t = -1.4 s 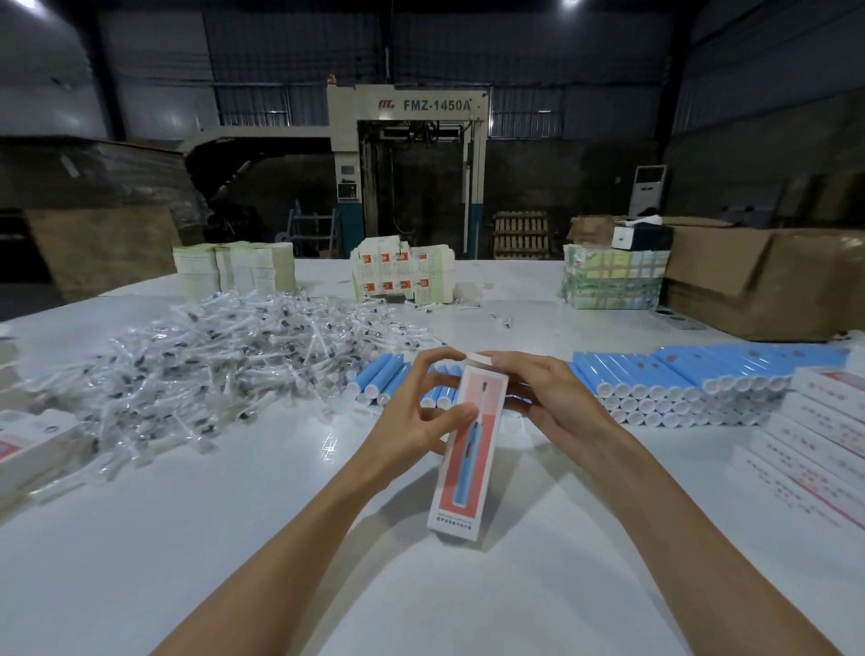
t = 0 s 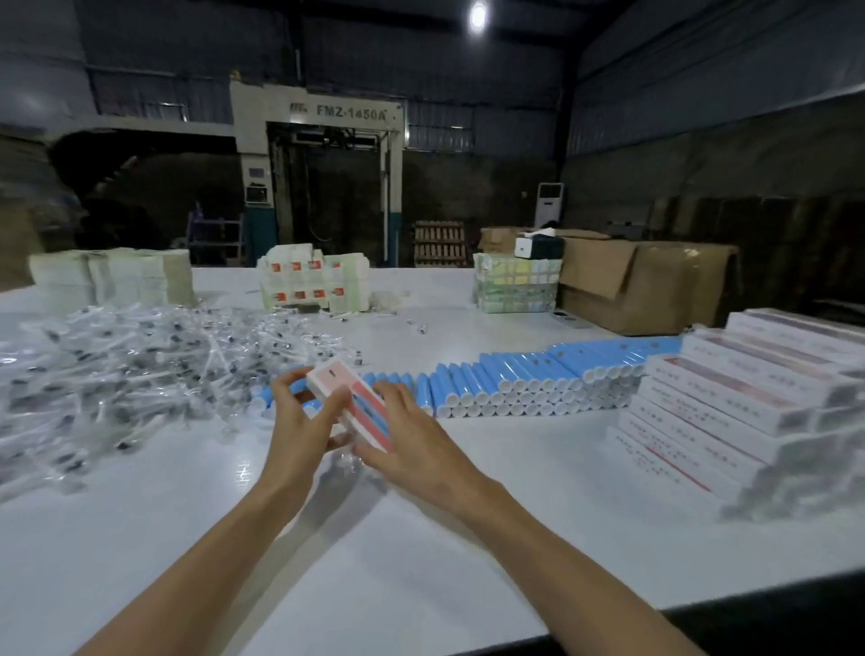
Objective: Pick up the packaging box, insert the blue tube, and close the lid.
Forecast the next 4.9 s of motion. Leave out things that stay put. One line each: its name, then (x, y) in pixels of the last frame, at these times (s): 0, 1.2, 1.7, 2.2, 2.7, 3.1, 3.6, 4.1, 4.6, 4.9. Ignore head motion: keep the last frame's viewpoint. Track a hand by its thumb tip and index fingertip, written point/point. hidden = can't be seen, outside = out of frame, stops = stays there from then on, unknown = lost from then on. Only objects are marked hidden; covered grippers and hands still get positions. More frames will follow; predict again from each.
white and pink toothbrush box: (354, 406) (788, 335) (754, 333) hidden hidden hidden hidden hidden hidden hidden
white and pink toothbrush box: hidden hidden hidden outside outside (163, 433) (306, 435) (296, 428) (315, 423) (334, 442)
blue tube (toothbrush handle): hidden hidden hidden hidden hidden hidden hidden hidden (423, 369) (425, 330)
left hand: (344, 388)/(315, 370) (383, 440)/(395, 413) (362, 425)/(373, 419) outside outside (154, 366)/(188, 386) (294, 393)/(301, 394) (297, 381)/(305, 376) (304, 384)/(284, 341) (328, 390)/(311, 366)
right hand: (348, 445)/(367, 392) (762, 344)/(779, 319) (389, 364)/(391, 375) (306, 444)/(305, 454) (301, 448)/(298, 458) (309, 442)/(304, 449) (409, 385)/(406, 387) (450, 381)/(449, 376) (436, 379)/(440, 386) (424, 338)/(422, 346)

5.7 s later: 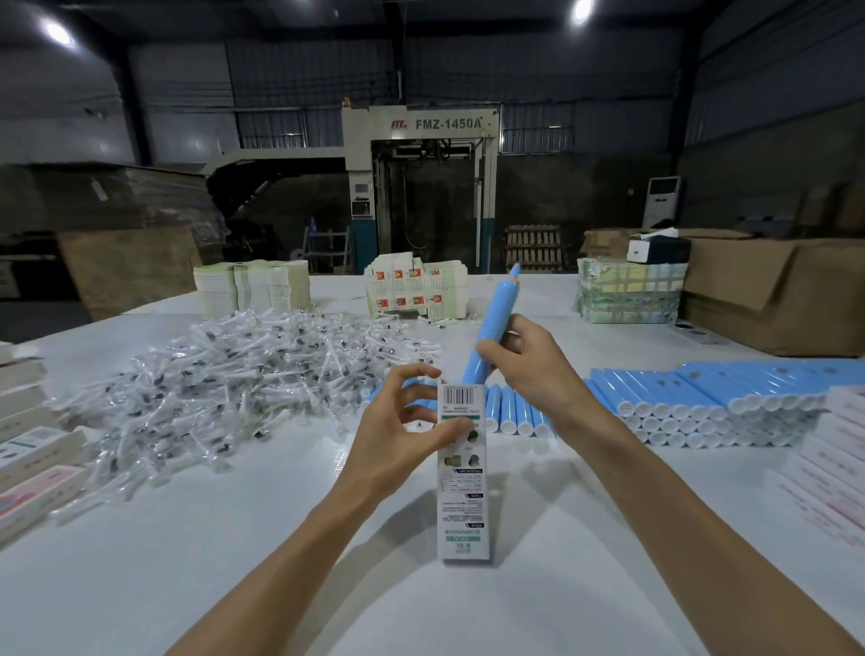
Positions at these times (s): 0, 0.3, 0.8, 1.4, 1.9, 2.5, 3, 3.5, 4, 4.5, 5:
white and pink toothbrush box: (462, 471) (460, 464) (440, 461) (252, 432) (249, 437) (408, 443) (468, 455) (467, 458) (458, 457) (456, 481) (465, 500)
blue tube (toothbrush handle): (492, 330) (455, 345) hidden hidden hidden hidden hidden hidden hidden hidden hidden
wrapped white brush head: hidden hidden hidden hidden hidden (509, 345) (470, 348) hidden hidden hidden hidden
left hand: (465, 419)/(435, 376) (463, 416)/(429, 368) (448, 403)/(417, 367) (240, 369)/(225, 345) (244, 375)/(229, 352) (421, 387)/(381, 355) (481, 402)/(435, 366) (468, 398)/(426, 364) (457, 393)/(436, 365) (461, 402)/(455, 393) (482, 416)/(472, 404)
right hand: (476, 338)/(479, 336) (440, 359)/(458, 378) (442, 365)/(444, 343) (311, 426)/(295, 412) (249, 409)/(229, 425) (517, 333)/(534, 320) (472, 342)/(480, 321) (450, 374)/(452, 380) (469, 395)/(469, 359) (471, 402)/(464, 407) (500, 367)/(472, 386)

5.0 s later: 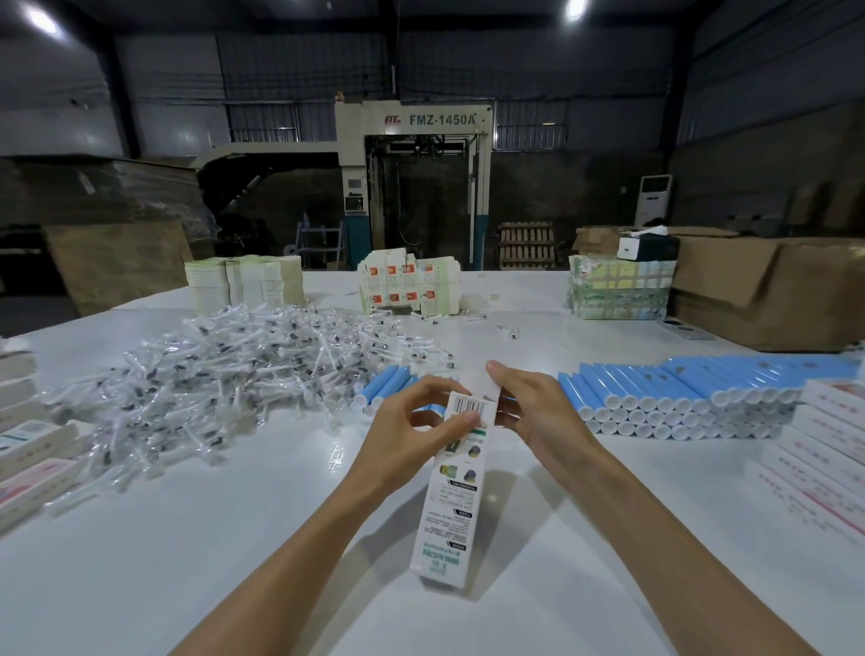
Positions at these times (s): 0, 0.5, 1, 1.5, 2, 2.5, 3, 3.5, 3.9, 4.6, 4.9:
white and pink toothbrush box: (456, 487) (456, 486) (457, 486) (463, 495) (448, 481) (469, 467) (470, 441) (597, 372) outside outside outside
left hand: (473, 408)/(463, 396) (470, 413)/(446, 382) (469, 414)/(451, 381) (474, 426)/(449, 386) (456, 396)/(440, 387) (454, 395)/(448, 370) (438, 382)/(430, 365) (456, 414)/(464, 393) (474, 443)/(492, 439) (478, 456)/(498, 464) (477, 450)/(492, 450)
right hand: (490, 360)/(464, 379) (473, 385)/(459, 379) (466, 390)/(454, 385) (467, 395)/(453, 397) (461, 397)/(448, 386) (474, 382)/(468, 370) (470, 379)/(458, 372) (582, 368)/(572, 353) outside outside (745, 298)/(739, 309)

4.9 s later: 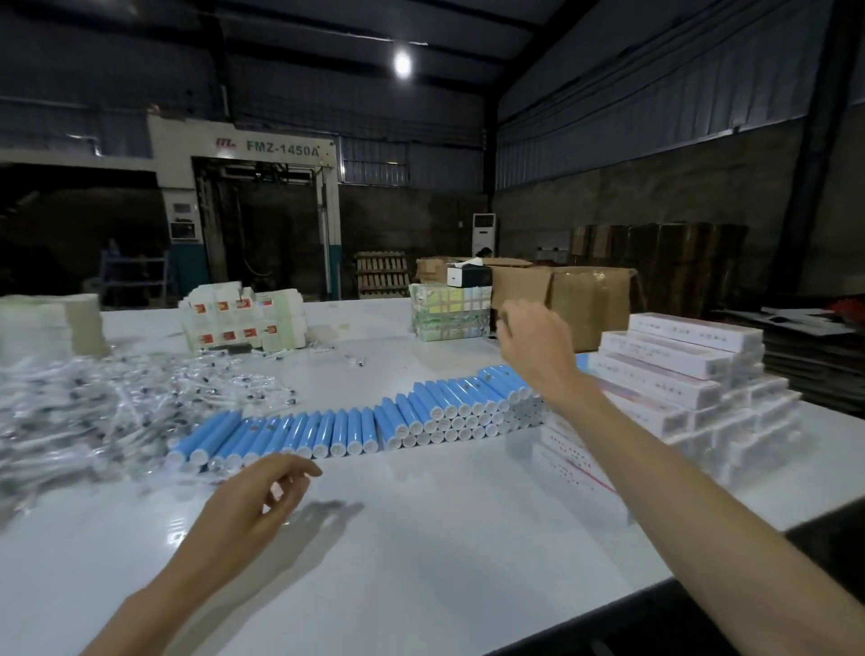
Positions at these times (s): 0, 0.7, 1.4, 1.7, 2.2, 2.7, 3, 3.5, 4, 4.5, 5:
white and pink toothbrush box: outside outside outside outside outside (150, 462) (73, 468) (22, 464) (102, 465) (191, 507) (192, 508)
blue tube (toothbrush handle): hidden hidden hidden hidden (214, 435) (214, 435) (214, 435) (219, 438) (254, 381) (282, 342) (260, 364)
left hand: (303, 484)/(316, 481) (146, 466)/(141, 454) outside outside outside (176, 448)/(172, 435) (131, 450)/(114, 449) (120, 442)/(102, 440) (185, 449)/(174, 432) (265, 488)/(228, 412) (259, 487)/(209, 423)
right hand: (507, 318)/(506, 326) (262, 472)/(264, 494) (250, 480)/(252, 501) (251, 481)/(253, 501) (250, 479)/(251, 499) (257, 470)/(259, 491) (241, 414)/(245, 429) (207, 433)/(230, 426) (254, 369)/(259, 394) (278, 341)/(274, 343) (244, 370)/(252, 362)

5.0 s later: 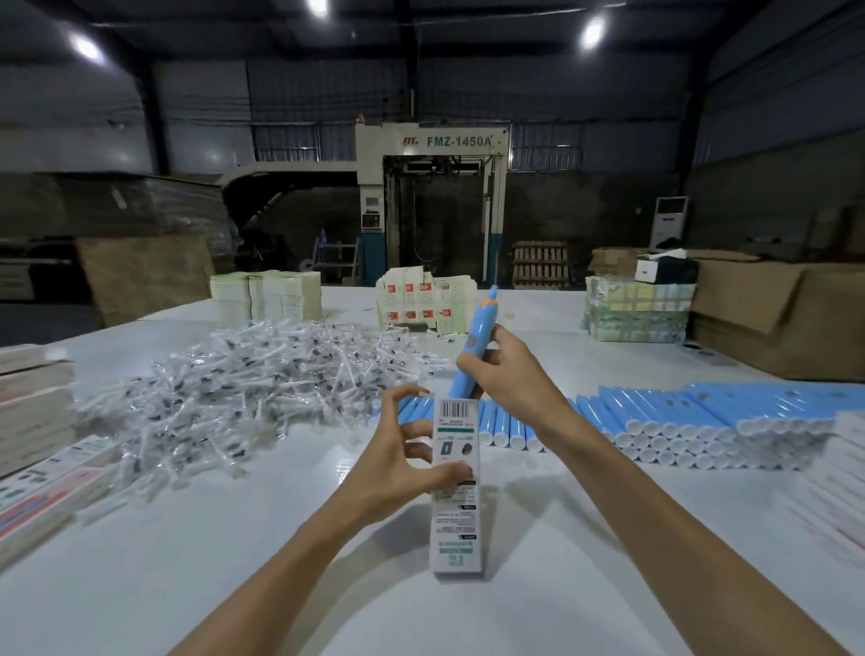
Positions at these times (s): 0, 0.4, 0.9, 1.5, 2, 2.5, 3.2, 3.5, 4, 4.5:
white and pink toothbrush box: (456, 484) (451, 479) (424, 459) (270, 402) (286, 405) (431, 447) (449, 467) (449, 467) (443, 456) (476, 469)
blue tube (toothbrush handle): (474, 348) (442, 362) hidden hidden hidden hidden hidden hidden hidden hidden
wrapped white brush head: hidden hidden hidden hidden hidden (482, 357) (447, 370) hidden hidden hidden
left hand: (468, 467)/(425, 395) (462, 462)/(420, 389) (436, 437)/(405, 368) (274, 385)/(216, 345) (288, 383)/(224, 343) (441, 426)/(404, 363) (464, 444)/(415, 376) (460, 444)/(416, 376) (451, 434)/(426, 374) (483, 444)/(464, 400)
right hand: (457, 351)/(464, 344) (432, 368)/(444, 382) (443, 365)/(439, 358) (340, 411)/(344, 405) (354, 421)/(352, 387) (482, 344)/(489, 332) (441, 370)/(446, 358) (438, 376)/(438, 389) (444, 412)/(448, 376) (473, 409)/(471, 402)

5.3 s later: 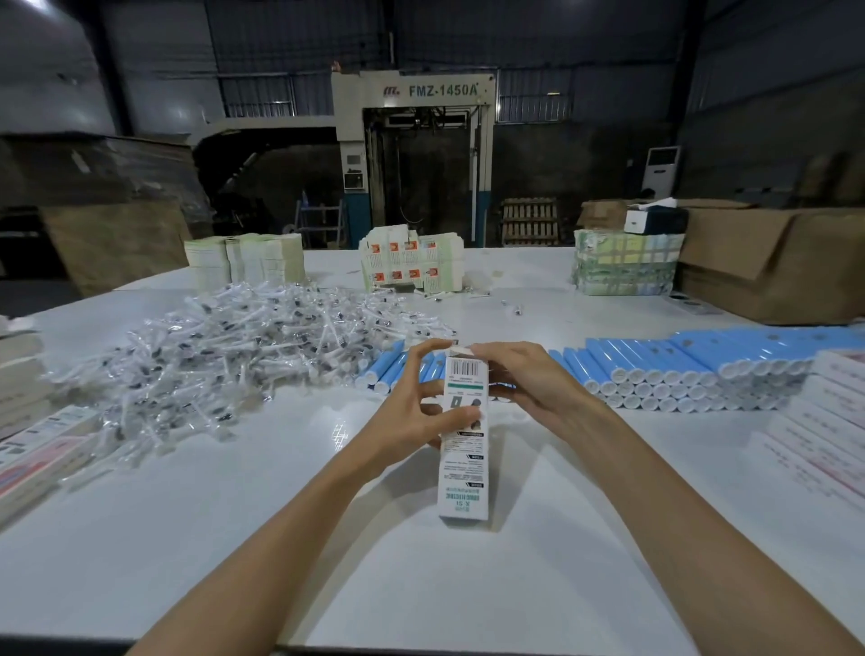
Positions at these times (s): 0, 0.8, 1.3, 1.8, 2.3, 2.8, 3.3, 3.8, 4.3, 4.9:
white and pink toothbrush box: (465, 436) (478, 458) (471, 445) (468, 454) (452, 449) (464, 414) (558, 356) outside outside outside
left hand: (476, 408)/(448, 343) (488, 432)/(465, 369) (460, 379)/(456, 352) (462, 384)/(453, 359) (447, 380)/(442, 362) (432, 362)/(423, 352) (458, 384)/(454, 356) (458, 404)/(484, 406) (454, 415)/(484, 421) (404, 388)/(420, 386)
right hand: (471, 347)/(458, 362) (468, 373)/(465, 386) (469, 359)/(459, 363) (468, 372)/(462, 378) (460, 375)/(450, 374) (457, 357)/(434, 372) (555, 342)/(546, 342) outside outside (437, 364)/(439, 383)

